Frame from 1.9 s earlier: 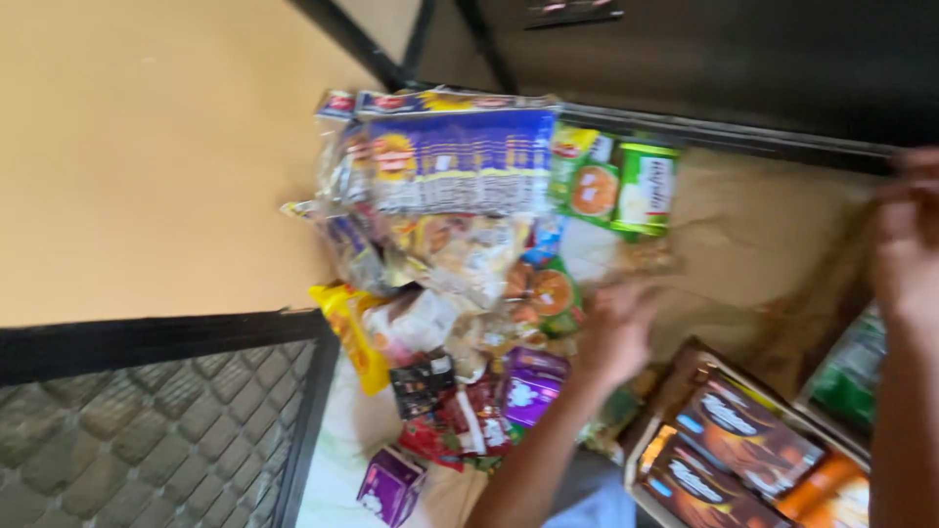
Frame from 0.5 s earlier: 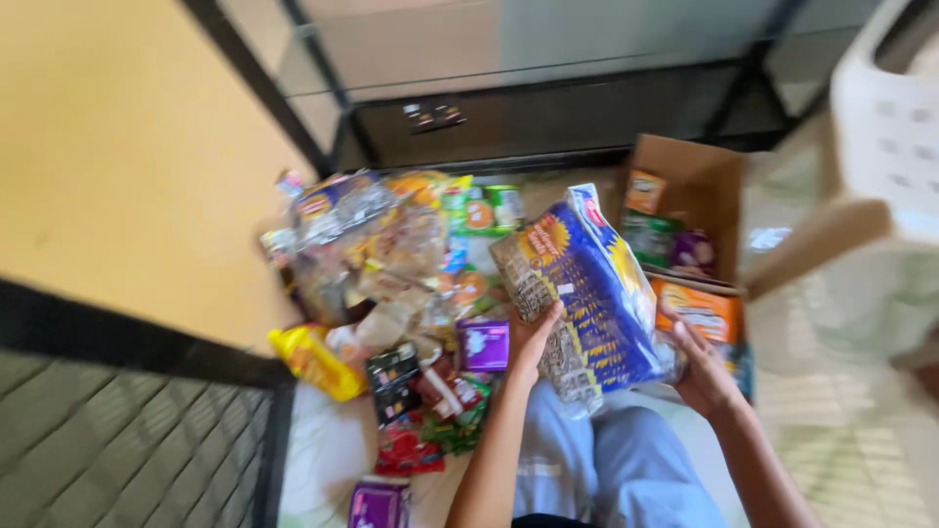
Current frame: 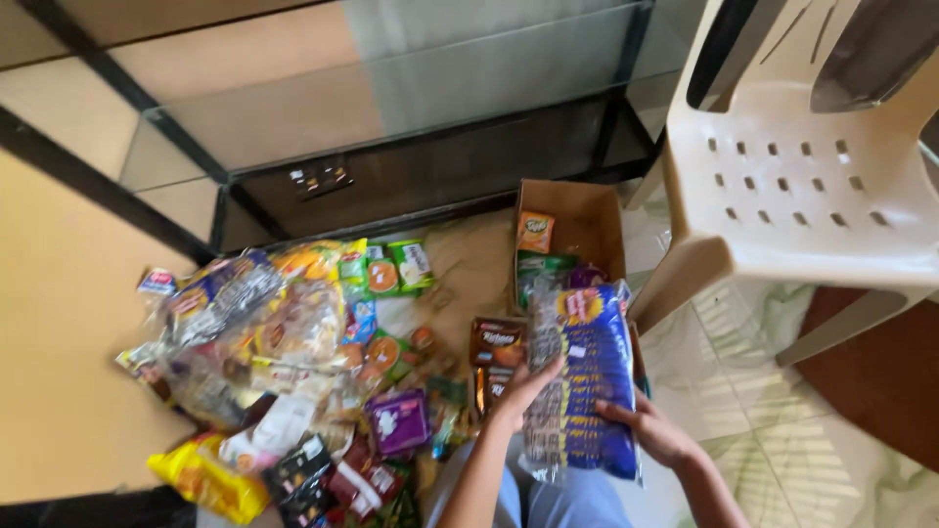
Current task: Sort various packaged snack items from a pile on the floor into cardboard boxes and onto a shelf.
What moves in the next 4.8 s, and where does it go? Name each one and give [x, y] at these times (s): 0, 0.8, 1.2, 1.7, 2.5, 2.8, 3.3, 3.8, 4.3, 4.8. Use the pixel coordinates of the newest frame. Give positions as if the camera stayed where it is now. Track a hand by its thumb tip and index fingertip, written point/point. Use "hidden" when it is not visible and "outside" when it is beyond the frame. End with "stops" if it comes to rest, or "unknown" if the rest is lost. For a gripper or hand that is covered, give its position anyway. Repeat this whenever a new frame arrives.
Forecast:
large blue pack of sunflower seed sachets: [581, 381] [620, 333] [567, 335] [517, 352] [429, 320] [426, 295] stops
clear white pack of wafer snacks: [332, 403] [332, 403] [332, 403] [332, 403] [332, 403] [332, 403] [333, 399] [332, 409] [530, 274] [552, 204]
left hand: [560, 358]/[555, 348] [500, 363]/[484, 343] [513, 380]/[504, 364] [490, 400]/[483, 385] [387, 445]/[391, 438] [373, 456]/[372, 447] [369, 476]/[347, 472] [331, 430]/[358, 407] [494, 306]/[494, 292] [564, 317]/[554, 316]
right hand: [600, 400]/[595, 381] [650, 354]/[664, 351] [600, 350]/[615, 340] [535, 358]/[549, 357] [437, 314]/[442, 313] [405, 364]/[401, 361] [335, 415]/[336, 411] [359, 417]/[358, 411] [548, 287]/[542, 285] [562, 226]/[578, 202]

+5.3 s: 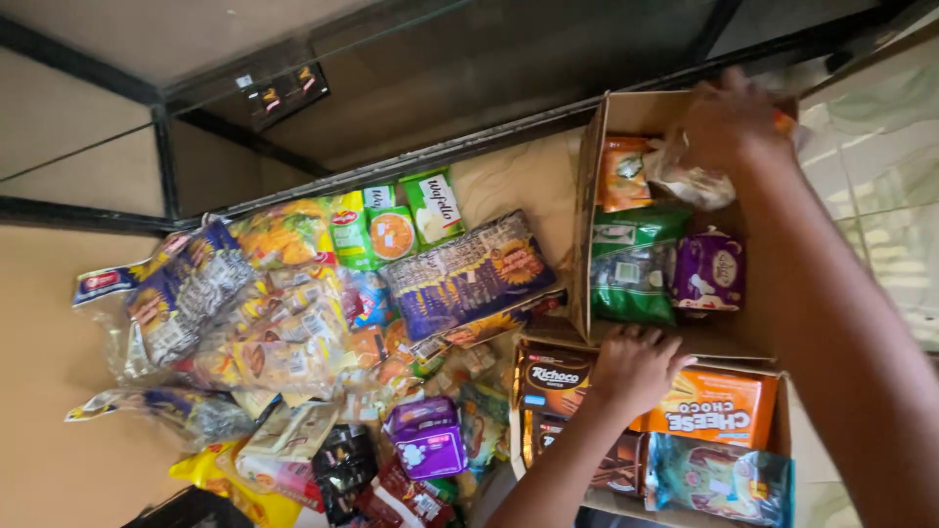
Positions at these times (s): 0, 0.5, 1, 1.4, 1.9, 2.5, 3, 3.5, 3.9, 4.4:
clear white pack of wafer snacks: [697, 164] [707, 162] hidden hidden hidden [729, 208] hidden hidden hidden hidden
black Kopiko coffee sachets: [346, 469] [346, 469] [346, 469] [346, 469] [348, 458] [679, 421] [715, 428] hidden hidden hidden
bundle of maroon sachets: [403, 502] [403, 502] [403, 502] [403, 502] [403, 502] [403, 502] [403, 502] [414, 457] [375, 485] [350, 517]
purple square pack: [427, 439] [427, 439] [427, 439] [427, 439] [427, 439] [427, 439] [427, 439] [427, 439] [418, 445] [365, 516]
left hand: [692, 359]/[672, 346] [695, 365]/[684, 345] [497, 421]/[491, 404] outside/[418, 521] [396, 514]/[393, 505] [637, 420]/[610, 382] [569, 456]/[564, 439] [418, 495]/[394, 486] [393, 503]/[380, 489] [375, 517]/[357, 502]
right hand: [680, 159]/[672, 86] [725, 187]/[733, 138] [475, 406]/[459, 383] [417, 527]/[391, 513] [380, 493]/[368, 470] [706, 445]/[722, 420] [660, 447]/[667, 415] [436, 477]/[444, 433] [438, 472]/[419, 447] [430, 527]/[402, 495]

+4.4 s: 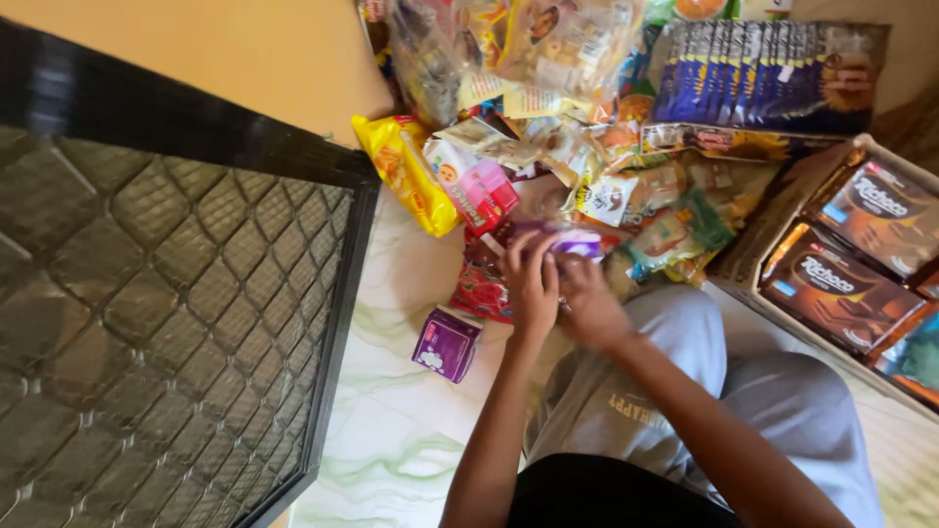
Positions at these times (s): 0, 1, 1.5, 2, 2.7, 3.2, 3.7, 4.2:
purple square pack: [562, 245] [534, 288] [506, 392] stops
teal and cream packet: [678, 238] [678, 238] [684, 243] [613, 263] [642, 252] [673, 225] stops
cream Kopiko Blanca packet: [477, 144] [477, 144] [477, 144] [477, 144] [477, 144] [486, 141] [636, 201] outside
left hand: [546, 258]/[542, 234] [609, 303]/[612, 282] [633, 261]/[642, 236] [594, 276]/[597, 263] [593, 276]/[590, 261] [503, 177]/[511, 170] [605, 195]/[600, 159] outside
right hand: [568, 303]/[561, 261] [644, 306]/[636, 291] [661, 316]/[690, 269] [654, 297]/[665, 265] [639, 266]/[656, 279] [611, 236]/[600, 205] [698, 224]/[685, 209] outside

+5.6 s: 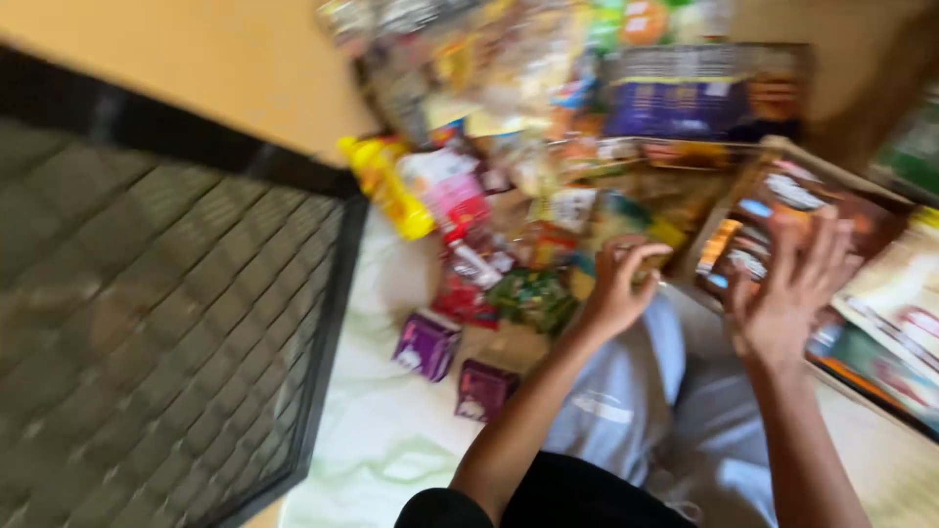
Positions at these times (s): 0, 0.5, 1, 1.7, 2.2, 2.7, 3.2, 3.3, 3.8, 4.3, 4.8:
teal and cream packet: [616, 227] [616, 227] [616, 227] [616, 227] [616, 227] [616, 227] [646, 246] [652, 245] [562, 186] [562, 206] [562, 206]
Coffee-mate creamer pouch: [528, 164] [528, 164] [528, 164] [556, 160] [600, 280] [529, 191] [527, 179] stops
bunch of yellow sachets: [663, 235] [663, 235] [663, 235] [663, 235] [663, 235] [663, 235] [663, 235] [663, 235] [680, 234] [652, 264] [708, 303]
left hand: [654, 276]/[660, 252] [483, 247]/[466, 224] [548, 251]/[537, 224] [563, 186]/[562, 184] [573, 278]/[576, 270] [498, 237]/[492, 220] [643, 275]/[629, 239] [652, 275]/[626, 226] [592, 244]/[549, 212] [602, 255]/[582, 243] [706, 296]/[718, 275]
right hand: [741, 267]/[792, 222] [547, 280]/[539, 249] [585, 244]/[573, 221] [609, 265]/[595, 238] [607, 293]/[617, 268] [726, 299]/[723, 278] [721, 288]/[710, 276] [720, 288]/[707, 277] [633, 257]/[636, 229] [670, 271]/[676, 240] [791, 331]/[830, 284]

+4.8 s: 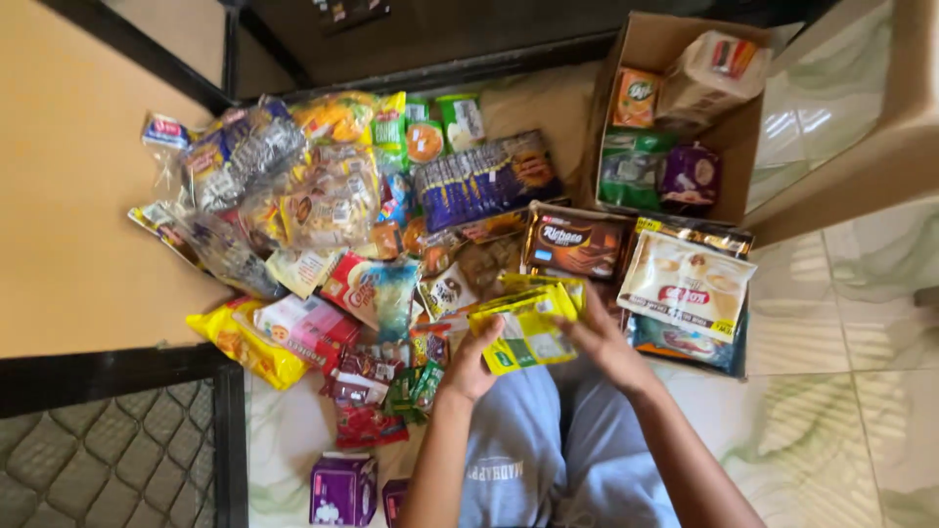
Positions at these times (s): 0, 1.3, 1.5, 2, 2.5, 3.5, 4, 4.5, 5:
bunch of yellow sachets: [528, 326] [632, 112] [651, 101] stops
orange Cal Cheese pack: hidden hidden hidden [479, 286] [449, 288] [643, 168] stops
left hand: [503, 325]/[515, 304] [598, 223]/[583, 162] [593, 191]/[587, 154] [470, 347]/[453, 329] [454, 365]/[443, 350] [627, 227]/[620, 191] [531, 266]/[518, 255] [531, 267]/[515, 253] [533, 267]/[524, 256]
right hand: [559, 324]/[567, 281] [620, 150]/[620, 100] [587, 159]/[590, 116] [489, 300]/[491, 287] [463, 304]/[461, 293] [649, 181]/[686, 142] [757, 295]/[770, 272] [744, 290]/[739, 276] [737, 294]/[726, 289]

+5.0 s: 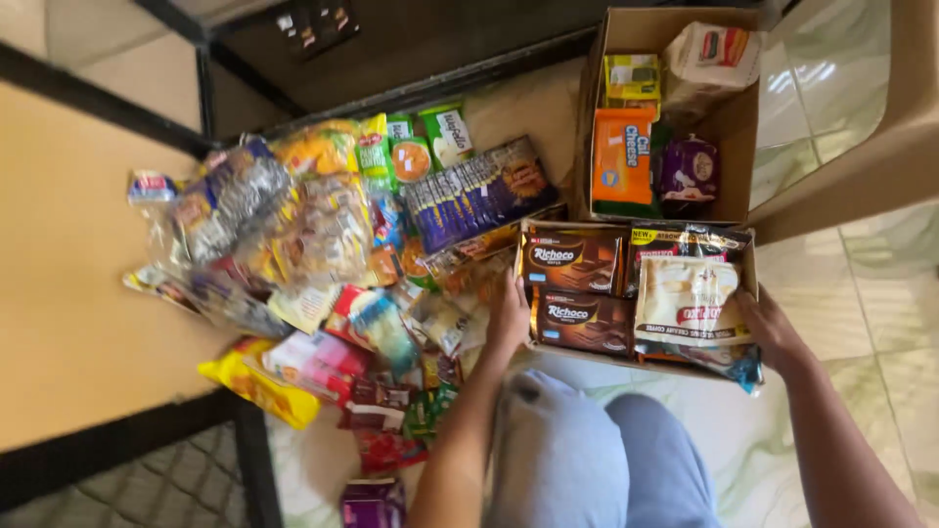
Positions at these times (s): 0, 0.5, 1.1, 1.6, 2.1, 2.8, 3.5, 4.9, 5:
shallow cardboard box of snacks: [635, 301] [634, 309] [793, 358] outside outside outside outside outside outside
brown Richoco wafer pack: [572, 258] [572, 258] [572, 258] [572, 258] [572, 258] [572, 258] [572, 258] [800, 175] [764, 188]
left hand: [522, 274]/[513, 262] [511, 276]/[501, 263] [619, 298]/[591, 267] outside/[898, 172] [820, 169]/[809, 116] [826, 165]/[796, 114] [896, 202]/[855, 150] outside outside
right hand: [741, 285]/[729, 278] [752, 313]/[738, 306] outside outside outside outside outside outside outside

